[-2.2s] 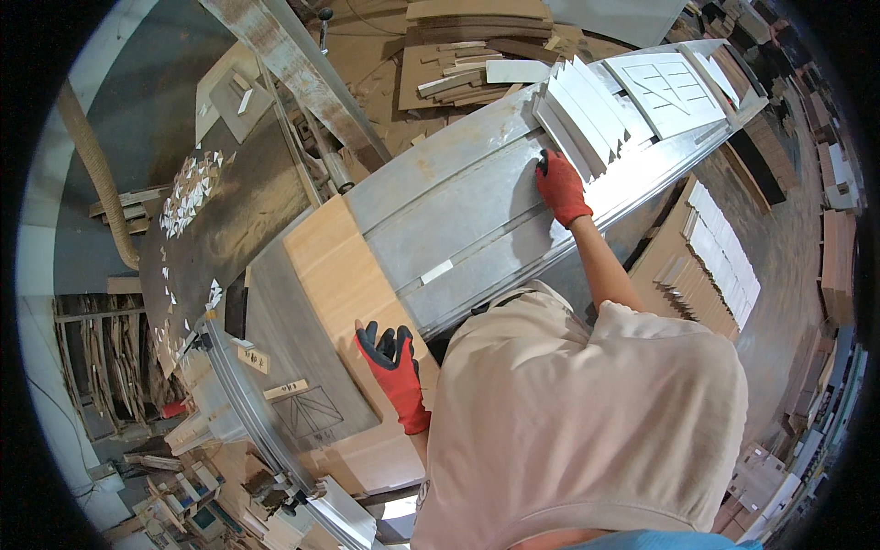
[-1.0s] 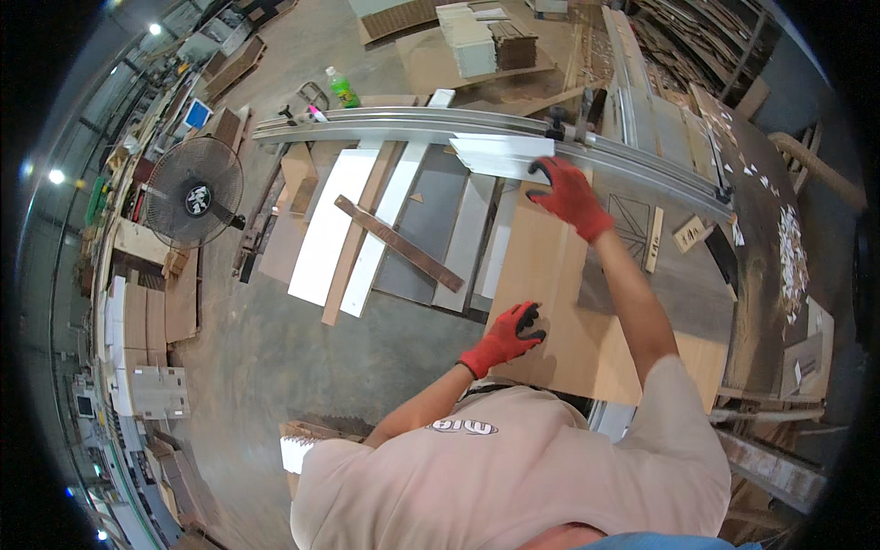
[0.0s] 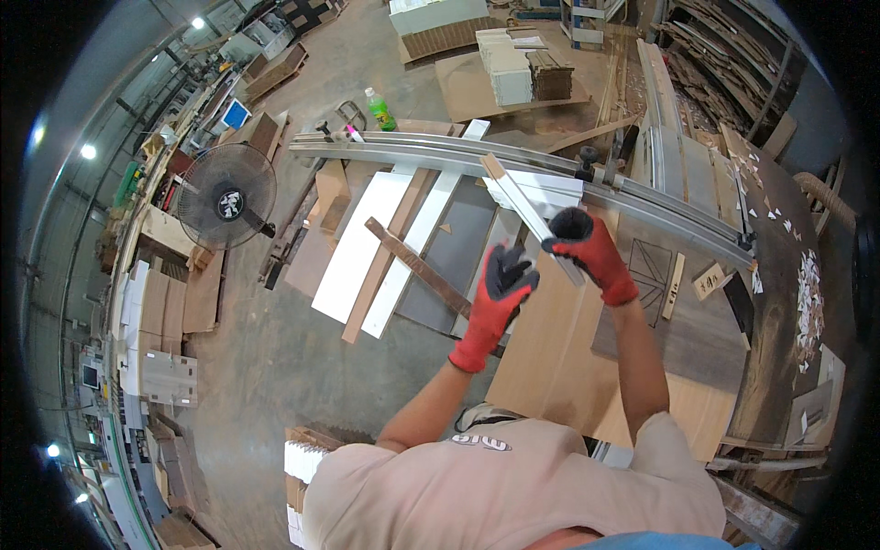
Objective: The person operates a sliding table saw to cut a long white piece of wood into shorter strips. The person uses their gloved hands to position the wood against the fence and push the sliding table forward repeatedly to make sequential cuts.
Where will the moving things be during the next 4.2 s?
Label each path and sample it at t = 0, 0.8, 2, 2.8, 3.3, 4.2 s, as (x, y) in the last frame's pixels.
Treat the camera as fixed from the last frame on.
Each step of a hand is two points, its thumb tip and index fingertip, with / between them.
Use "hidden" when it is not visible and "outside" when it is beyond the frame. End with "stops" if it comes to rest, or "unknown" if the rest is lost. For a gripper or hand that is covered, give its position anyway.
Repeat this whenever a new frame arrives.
bundle of white wood strips: (529, 217) (613, 270) (712, 337) (730, 328) stops
single white wood strip: hidden (518, 269) (539, 284) stops
left hand: (531, 285)/(508, 245) (496, 261)/(498, 263) (652, 353)/(669, 333) (718, 327)/(725, 315) (715, 318)/(722, 310) (672, 205)/(659, 187)
right hand: (552, 248)/(554, 231) (624, 310)/(631, 289) (699, 369)/(718, 360) (742, 354)/(754, 361) (732, 343)/(746, 338) (723, 328)/(728, 322)

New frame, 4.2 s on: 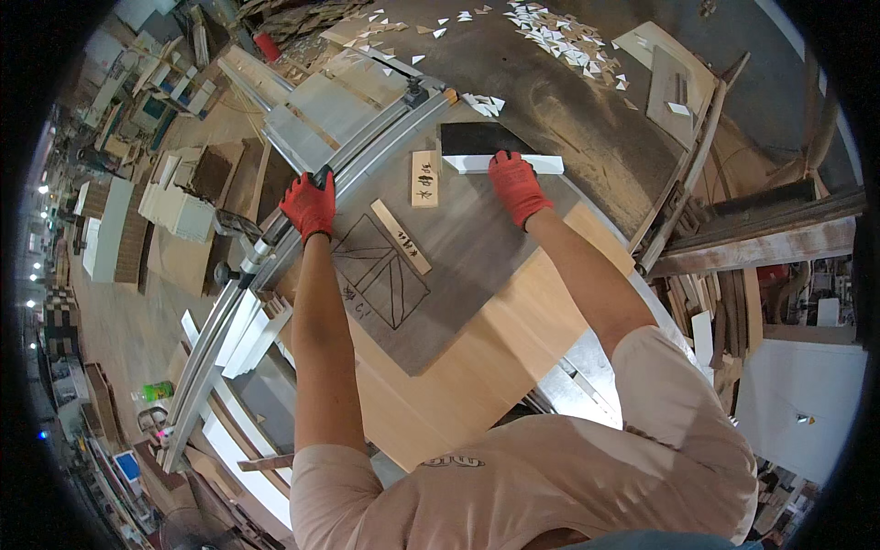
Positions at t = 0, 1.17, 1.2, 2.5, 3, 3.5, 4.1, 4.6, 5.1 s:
sliding saw table with fence and jig: (426, 309) (419, 313) (420, 312) (420, 308) (430, 310) (427, 320) (422, 328) (451, 305) (443, 303)
bundle of white wood strips: (502, 164) (495, 159) (496, 159) (497, 157) (500, 157) (506, 163) (495, 183) (681, 392) (691, 434)
left hand: (329, 172)/(306, 176) (321, 171)/(297, 172) (320, 172)/(297, 173) (320, 171)/(297, 169) (332, 173)/(306, 169) (400, 325)/(362, 310) (448, 361)/(423, 347) (438, 361)/(413, 345) (435, 358)/(413, 341)
right hand: (500, 172)/(498, 161) (494, 167)/(494, 161) (493, 167)/(493, 162) (491, 164)/(493, 162) (501, 173)/(503, 161) (541, 178)/(565, 146) (515, 210)/(510, 176) (659, 414)/(671, 414) (676, 445)/(684, 446)

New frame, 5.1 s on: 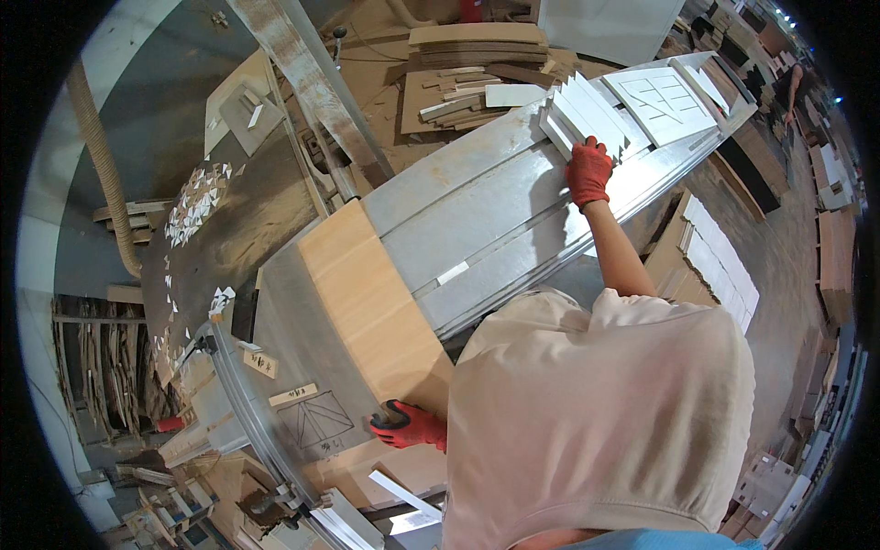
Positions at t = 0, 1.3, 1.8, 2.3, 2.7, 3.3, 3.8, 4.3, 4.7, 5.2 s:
sliding saw table with fence and jig: (341, 382) (365, 396) stops
thick stack of white wood strips: (351, 520) (351, 520) (353, 515) (368, 516) (376, 519) (385, 533) (373, 520) stops
bundle of white wood strips: hidden hidden hidden hidden hidden hidden outside (388, 545) (379, 516) (355, 473)
left hand: (392, 400)/(370, 414) (393, 452)/(384, 467) (364, 539)/(366, 540) (376, 540)/(380, 539) (394, 543)/(398, 541) (455, 520)/(460, 534) (437, 535)/outside outside (368, 528)/outside (338, 481)/(318, 511)
right hand: (576, 158)/(579, 148) (339, 473)/(308, 467) (341, 476)/(313, 480) (354, 478)/(332, 480) (363, 487)/(340, 499) (385, 526)/(373, 540) (383, 536)/(371, 538) (392, 525)/(384, 525) (381, 496)/(374, 498) (370, 453)/(357, 455)

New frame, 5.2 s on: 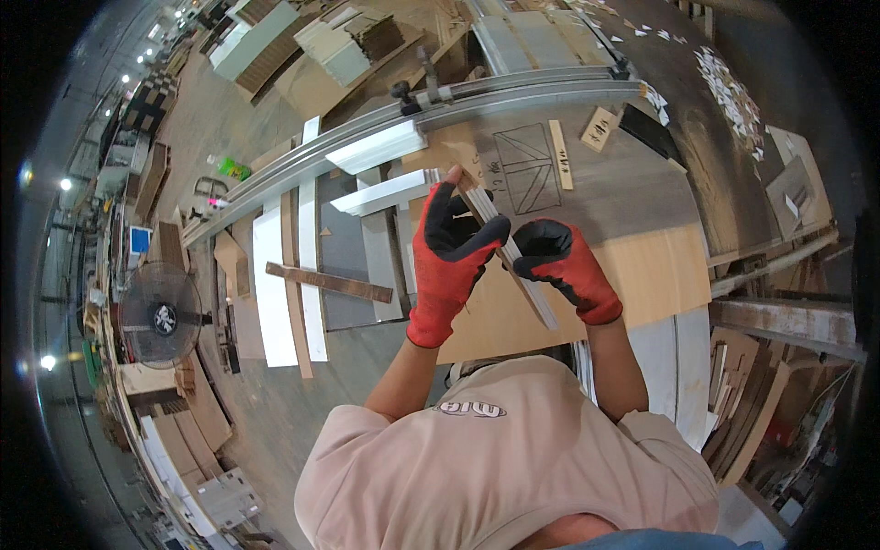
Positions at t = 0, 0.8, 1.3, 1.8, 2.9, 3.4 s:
bundle of white wood strips: (503, 245) (646, 185) (663, 166) (659, 164) stops
left hand: (503, 226)/(455, 171) (623, 219)/(628, 189) (646, 171)/(650, 156) (640, 166)/(647, 154) (528, 75)/(509, 76) (525, 74)/(507, 72)
right hand: (521, 269)/(520, 250) (652, 209)/(662, 185) (691, 188)/(708, 188) (687, 183)/(702, 180) (649, 166)/(652, 160) (645, 162)/(647, 158)

